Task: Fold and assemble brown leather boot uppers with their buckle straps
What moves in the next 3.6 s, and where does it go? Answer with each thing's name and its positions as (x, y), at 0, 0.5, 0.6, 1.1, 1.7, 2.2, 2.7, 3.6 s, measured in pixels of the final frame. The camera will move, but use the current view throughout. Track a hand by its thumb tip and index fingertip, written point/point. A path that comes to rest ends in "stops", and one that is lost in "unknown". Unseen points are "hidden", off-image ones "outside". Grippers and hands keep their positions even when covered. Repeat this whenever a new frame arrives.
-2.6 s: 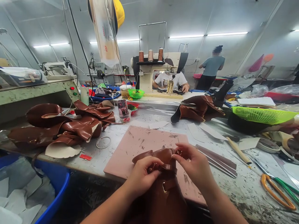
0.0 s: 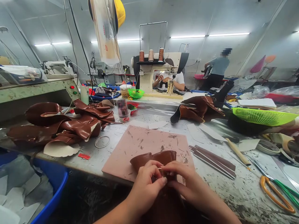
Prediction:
left hand: (164, 179)/(159, 185) (159, 190)/(157, 192) (158, 188)/(156, 190) (162, 193)/(157, 192) (160, 197)/(157, 196) (163, 190)/(160, 197) (160, 196)/(164, 199) (158, 198)/(150, 203)
right hand: (171, 181)/(161, 173) (175, 179)/(166, 172) (174, 177)/(166, 172) (172, 180)/(164, 171) (169, 176)/(167, 174) (170, 182)/(164, 175) (171, 182)/(166, 176) (169, 172)/(168, 174)

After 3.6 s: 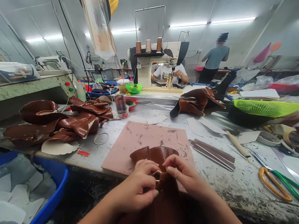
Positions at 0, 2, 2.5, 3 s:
brown leather boot upper with buckle strap: (161, 184) (118, 127) stops
brown leather boot upper with buckle strap: (40, 112) (41, 113) (49, 127) (115, 185)
left hand: (156, 193)/(147, 199) (54, 108)/(52, 107) outside (72, 188)/(100, 171)

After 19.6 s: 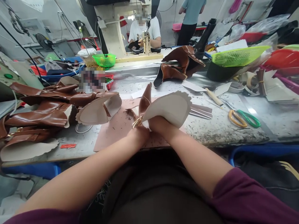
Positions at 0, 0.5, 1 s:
brown leather boot upper with buckle strap: (160, 111) (159, 113) (133, 113)

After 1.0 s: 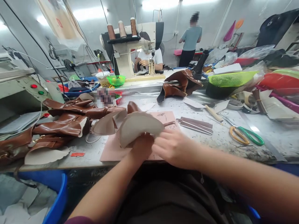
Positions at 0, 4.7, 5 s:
brown leather boot upper with buckle strap: (139, 126) (156, 155) (153, 158)
left hand: (152, 138)/(151, 139) (143, 166)/(151, 166) (144, 165)/(156, 166)
right hand: (158, 146)/(161, 150) (168, 151)/(162, 151) (163, 148)/(157, 149)

